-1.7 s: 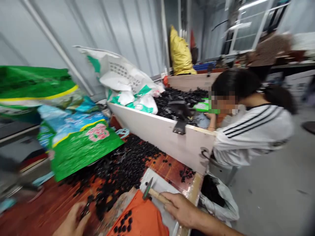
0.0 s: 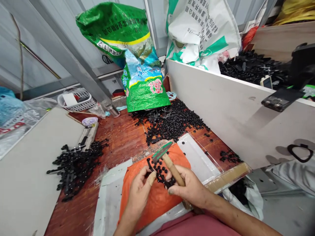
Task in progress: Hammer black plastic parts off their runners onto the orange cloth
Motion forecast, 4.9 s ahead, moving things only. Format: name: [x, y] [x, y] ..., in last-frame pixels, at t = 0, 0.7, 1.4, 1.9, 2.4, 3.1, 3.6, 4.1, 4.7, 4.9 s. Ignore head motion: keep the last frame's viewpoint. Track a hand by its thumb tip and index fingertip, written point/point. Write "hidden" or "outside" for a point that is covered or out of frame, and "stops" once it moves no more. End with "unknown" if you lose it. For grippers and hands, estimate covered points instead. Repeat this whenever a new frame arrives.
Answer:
small hammer with green head and wooden handle: [170, 166] [165, 174] [187, 164] [187, 164] [187, 164] [186, 166] [167, 175] stops
branched black plastic runner: [159, 174] [161, 182] [145, 184] [148, 186] stops
left hand: [157, 172]/[158, 172] [152, 178]/[155, 174] [149, 175]/[148, 187] [151, 177]/[149, 189] [151, 177]/[149, 189] [152, 178]/[148, 189] [152, 177]/[150, 189] [152, 178]/[151, 187] [151, 179]/[148, 191] [151, 180]/[150, 191]
right hand: [167, 192]/[168, 181] [163, 188]/[168, 188] [192, 173]/[187, 168] [192, 172]/[188, 167] [192, 172]/[189, 167] [192, 174]/[186, 164] [182, 181]/[167, 169] [183, 183]/[167, 171] [178, 181]/[166, 168] [182, 183]/[167, 170]

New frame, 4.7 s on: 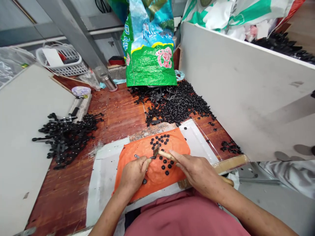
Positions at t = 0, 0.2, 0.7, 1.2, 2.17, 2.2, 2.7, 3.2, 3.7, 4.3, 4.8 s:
small hammer with green head and wooden handle: [168, 156] [166, 158] [164, 156] [169, 155] [189, 148] stops
branched black plastic runner: [145, 165] [145, 164] [156, 172] [153, 163] [145, 159] [145, 159] [147, 159] [147, 159] [147, 159] [144, 157] [148, 161]
left hand: [149, 160]/[146, 170] [149, 160]/[146, 169] [160, 171]/[164, 179] [151, 159]/[145, 148] [148, 151]/[147, 161] [148, 152]/[147, 162] [150, 151]/[147, 161] [150, 151]/[147, 161] [151, 151]/[147, 160] [148, 150]/[143, 161] [152, 154]/[147, 164]
right hand: [179, 165]/[168, 151] [181, 167]/[168, 153] [165, 168]/[164, 167] [163, 171]/[166, 169] [188, 158]/[186, 155] stops

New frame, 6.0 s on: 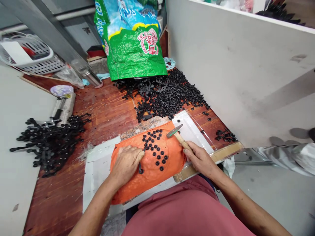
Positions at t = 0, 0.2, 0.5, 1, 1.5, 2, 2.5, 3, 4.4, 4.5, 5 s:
small hammer with green head and wooden handle: [182, 142] [182, 141] [171, 145] [177, 144] [177, 143] [167, 152] [165, 155] [173, 142] [159, 148] [160, 149] [160, 139]
branched black plastic runner: [140, 160] [140, 160] [140, 161] [145, 168] [147, 168] [147, 168] [147, 168] [137, 163] [142, 155] [144, 156] [146, 160]
left hand: [144, 152]/[139, 162] [144, 152]/[139, 163] [143, 151]/[139, 163] [149, 158]/[143, 170] [151, 158]/[146, 169] [152, 157]/[146, 170] [152, 158]/[148, 170] [136, 152]/[139, 164] [139, 149]/[141, 149] [140, 150]/[145, 150] [142, 171]/[142, 153]
right hand: [184, 149]/[182, 152] [184, 150]/[182, 152] [180, 154]/[173, 149] [182, 151]/[176, 146] [182, 151]/[175, 146] [179, 161]/[168, 148] [182, 164]/[167, 150] [174, 155]/[169, 150] [152, 167]/[151, 154] [152, 166]/[152, 156] [154, 157]/[156, 153]

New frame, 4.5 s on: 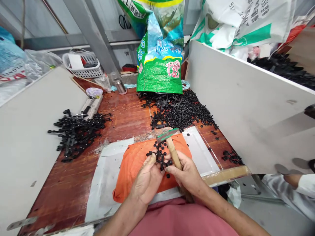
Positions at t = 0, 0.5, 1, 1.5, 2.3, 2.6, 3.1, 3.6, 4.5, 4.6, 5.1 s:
small hammer with green head and wooden handle: [174, 155] [177, 145] [179, 147] [173, 147] [185, 150] [186, 155] [185, 156] [185, 155] [171, 154] [167, 156] [174, 152]
branched black plastic runner: [159, 158] [163, 161] [148, 162] [160, 167] [145, 164] [152, 161] [153, 163] [153, 163] [152, 163] [153, 162] [152, 166]
left hand: [157, 152]/[160, 154] [156, 170]/[158, 156] [153, 158]/[148, 156] [152, 168]/[152, 158] [145, 153]/[147, 156] [151, 151]/[151, 154] [151, 152]/[152, 156] [151, 152]/[152, 155] [151, 151]/[150, 155] [151, 152]/[150, 155] [151, 154]/[153, 155]
right hand: [165, 168]/[166, 160] [172, 158]/[171, 157] [172, 158]/[170, 156] [167, 161]/[168, 161] [186, 159]/[184, 165] [191, 164]/[186, 155] [190, 165]/[185, 153] [190, 165]/[185, 152] [181, 165]/[171, 149] [181, 166]/[170, 152] [181, 161]/[173, 147]

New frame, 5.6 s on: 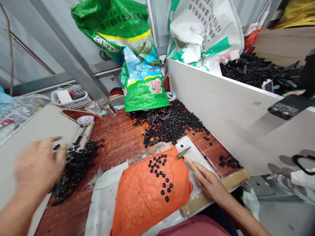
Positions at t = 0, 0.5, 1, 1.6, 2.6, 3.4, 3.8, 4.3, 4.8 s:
small hammer with green head and wooden handle: [191, 163] [191, 164] [191, 163] [163, 163] [190, 162] [188, 161] [162, 162] [157, 164] [182, 161]
branched black plastic runner: hidden [151, 126] [150, 137] [159, 190] [142, 176] [145, 173] [145, 173] [145, 173] [136, 175]
left hand: [81, 142]/[79, 140] [156, 134]/[159, 134] [151, 134]/[150, 136] [163, 181]/[162, 189] [141, 170]/[143, 180] [146, 167]/[144, 177] [146, 167]/[145, 176] [146, 167]/[144, 177] [136, 171]/[139, 167]
right hand: [194, 171]/[189, 161] [194, 172]/[187, 164] [194, 171]/[187, 163] [160, 178]/[162, 177] [189, 171]/[186, 168] [189, 169]/[189, 174] [170, 171]/[160, 157] [164, 171]/[156, 158] [186, 169]/[181, 157]

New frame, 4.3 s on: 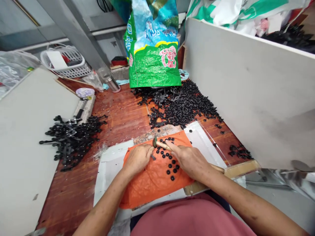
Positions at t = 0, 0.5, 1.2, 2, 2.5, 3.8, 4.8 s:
small hammer with green head and wooden handle: [165, 146] [191, 146] [191, 146] [176, 152] [168, 152] [167, 146] [195, 145]
branched black plastic runner: [151, 153] [143, 154] [151, 152] [151, 153] [151, 153] [157, 166] [152, 157]
left hand: [152, 147]/[150, 156] [143, 150]/[145, 147] [151, 153]/[151, 158] [152, 154]/[152, 155] [152, 154]/[152, 155] [147, 163]/[150, 149] [150, 147]/[154, 147]
right hand: [172, 153]/[164, 141] [195, 154]/[190, 142] [197, 155]/[191, 144] [187, 160]/[177, 146] [179, 161]/[169, 148] [166, 161]/[166, 160] [192, 154]/[189, 150]

